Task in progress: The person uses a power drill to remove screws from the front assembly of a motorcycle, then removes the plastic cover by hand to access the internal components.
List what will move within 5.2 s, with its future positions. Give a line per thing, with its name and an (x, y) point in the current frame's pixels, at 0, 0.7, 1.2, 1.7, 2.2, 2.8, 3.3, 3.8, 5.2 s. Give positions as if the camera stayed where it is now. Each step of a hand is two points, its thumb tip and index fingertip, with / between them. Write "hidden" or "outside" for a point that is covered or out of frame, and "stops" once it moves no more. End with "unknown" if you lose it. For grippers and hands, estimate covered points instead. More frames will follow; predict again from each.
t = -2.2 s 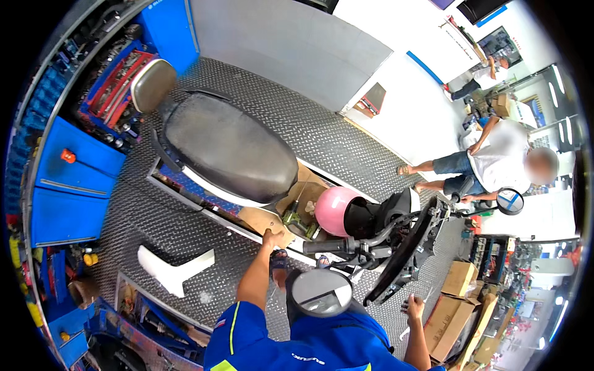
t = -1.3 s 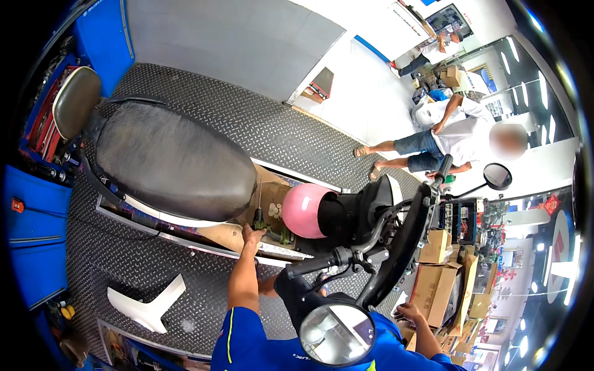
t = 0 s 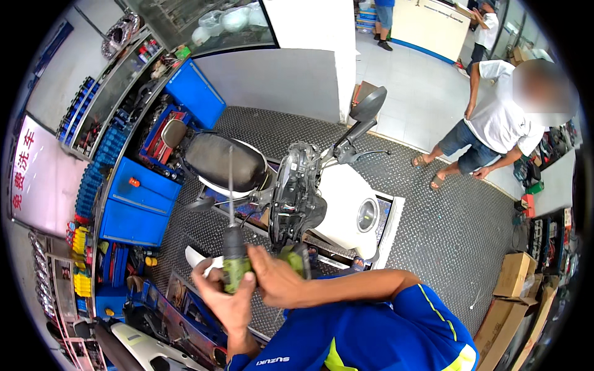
green cordless power drill: (241, 269) (382, 235) (372, 214) (369, 210) (369, 208) (368, 213) (367, 215) (385, 231) (348, 248)
left hand: (248, 274)/(211, 260) (303, 186)/(301, 165) (300, 182)/(301, 174) (302, 181)/(302, 171) (301, 180)/(300, 173) (300, 177)/(303, 173) (301, 177)/(302, 175) (302, 177)/(303, 175) (279, 213)/(267, 208)
right hand: (259, 286)/(248, 243) (364, 242)/(376, 219) (357, 222)/(361, 214) (352, 219)/(359, 201) (353, 221)/(359, 194) (353, 225)/(359, 198) (351, 229)/(360, 201) (366, 247)/(378, 211) (340, 263)/(340, 229)

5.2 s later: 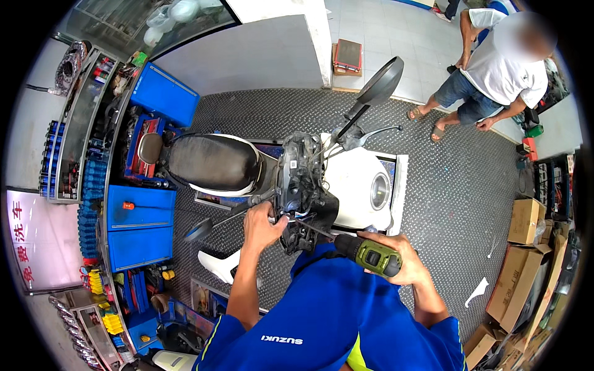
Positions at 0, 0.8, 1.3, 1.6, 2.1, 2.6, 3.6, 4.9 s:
green cordless power drill: (373, 256) (365, 265) (367, 269) (379, 274) (388, 274) (381, 265) (388, 264) (378, 261)
left hand: (285, 218)/(270, 216) (282, 218)/(270, 214) (281, 220)/(283, 212) (283, 216)/(283, 212) (269, 238)/(270, 238) (302, 242)/(298, 235) (309, 242)/(306, 241) (305, 244)/(301, 240)
right hand: (367, 270)/(360, 234) (360, 279)/(347, 241) (362, 283)/(351, 245) (373, 288)/(364, 250) (388, 284)/(377, 252) (380, 276)/(366, 245) (389, 279)/(377, 244) (388, 274)/(367, 240)

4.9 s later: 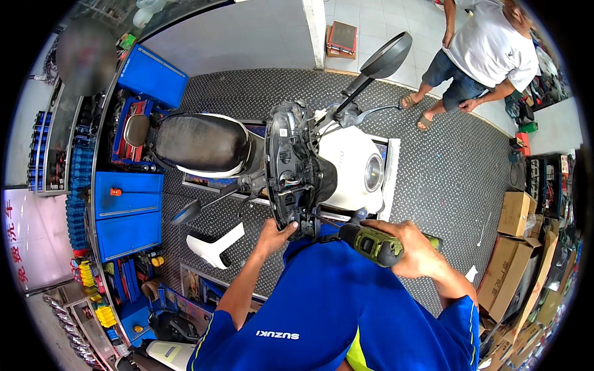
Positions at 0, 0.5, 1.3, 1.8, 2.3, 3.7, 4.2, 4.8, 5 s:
green cordless power drill: (377, 244) (373, 252) (371, 257) (404, 269) (423, 221) (350, 176) stops
left hand: (298, 225)/(293, 221) (300, 217)/(299, 213) (301, 216)/(302, 213) (297, 216)/(297, 214) (244, 162)/(252, 162) (280, 114)/(288, 130) (281, 118)/(282, 132) (288, 106)/(281, 113) (286, 106)/(281, 115)
right hand: (387, 258)/(366, 221) (376, 264)/(361, 228) (373, 269)/(361, 232) (401, 285)/(390, 241) (403, 238)/(427, 192) (338, 188)/(361, 160) stops

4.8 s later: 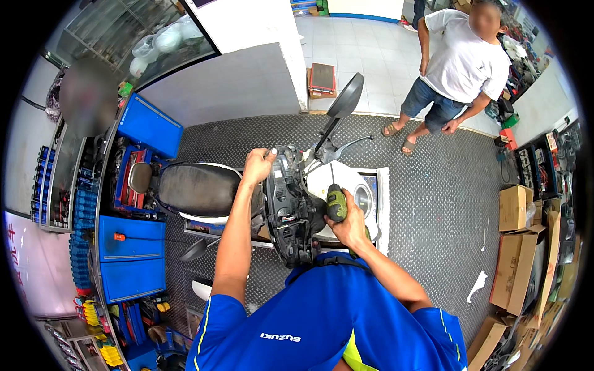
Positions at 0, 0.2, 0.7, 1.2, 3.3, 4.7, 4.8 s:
green cordless power drill: (337, 205) (336, 205) (337, 204) (338, 202) (396, 241) (274, 263) (268, 259)
black plastic handlebar cover: (288, 205) (287, 205) (288, 205) (289, 206) (287, 205) (270, 193) (270, 193)
left hand: (276, 151)/(271, 158) (275, 152)/(271, 160) (278, 161)/(271, 157) (278, 158)/(268, 158) (266, 159)/(265, 156) (245, 252)/(251, 252) (233, 263)/(239, 260)
right hand: (328, 217)/(345, 188) (327, 217)/(344, 189) (328, 217)/(345, 189) (330, 216)/(347, 188) (376, 258)/(383, 214) (289, 270)/(255, 257) (311, 270)/(291, 253)

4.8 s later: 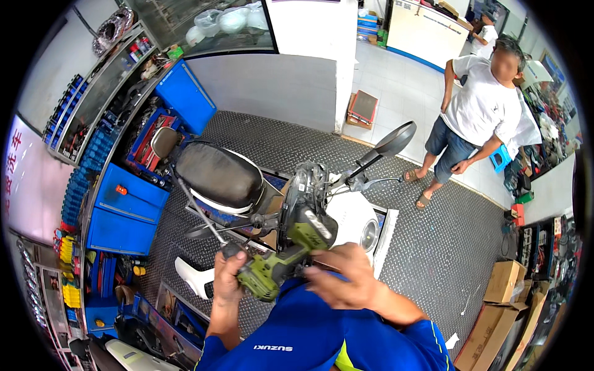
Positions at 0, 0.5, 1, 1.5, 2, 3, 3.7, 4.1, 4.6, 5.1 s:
green cordless power drill: (277, 262) (165, 201) (206, 175) (212, 178) (207, 173) stops
black plastic handlebar cover: (303, 202) (306, 223) (335, 228) (337, 234) (350, 240) (390, 236) (323, 226) (311, 224) (315, 221) (313, 216)
left hand: (241, 255)/(246, 254) (134, 205)/(139, 206) (194, 171)/(198, 176) (200, 169)/(197, 178) (259, 234)/(260, 235) (292, 217)/(290, 212) (215, 252)/(216, 251) (188, 191)/(185, 186) (311, 168)/(311, 163) (314, 161)/(315, 153)
right hand: (317, 283)/(309, 263) (325, 241)/(325, 243) (346, 244)/(346, 242) (353, 251)/(352, 250) (370, 256)/(369, 256) (403, 256)/(400, 261) (348, 242)/(347, 250) (337, 229)/(340, 248) (342, 227)/(345, 248) (337, 221)/(341, 239)

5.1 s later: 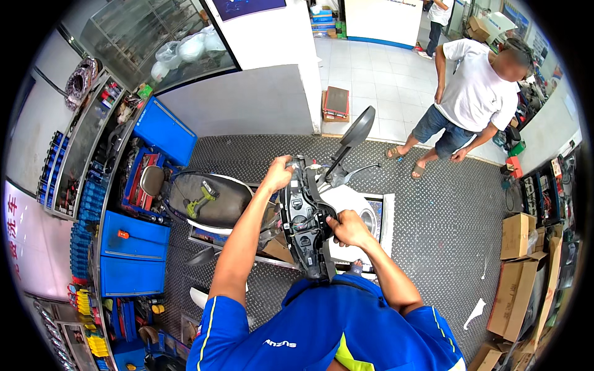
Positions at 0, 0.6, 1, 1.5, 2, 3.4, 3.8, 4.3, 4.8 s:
left hand: (294, 167)/(294, 160) (291, 164)/(291, 156) (287, 166)/(288, 159) (288, 163)/(287, 155) (290, 178)/(287, 166) (294, 175)/(294, 167) (291, 165)/(293, 168) (286, 157)/(293, 167) (287, 157)/(292, 167)
right hand: (328, 219)/(336, 235) (321, 221)/(327, 238) (319, 223)/(326, 239) (323, 220)/(332, 231) (323, 209)/(332, 207) (296, 167)/(294, 160) stops

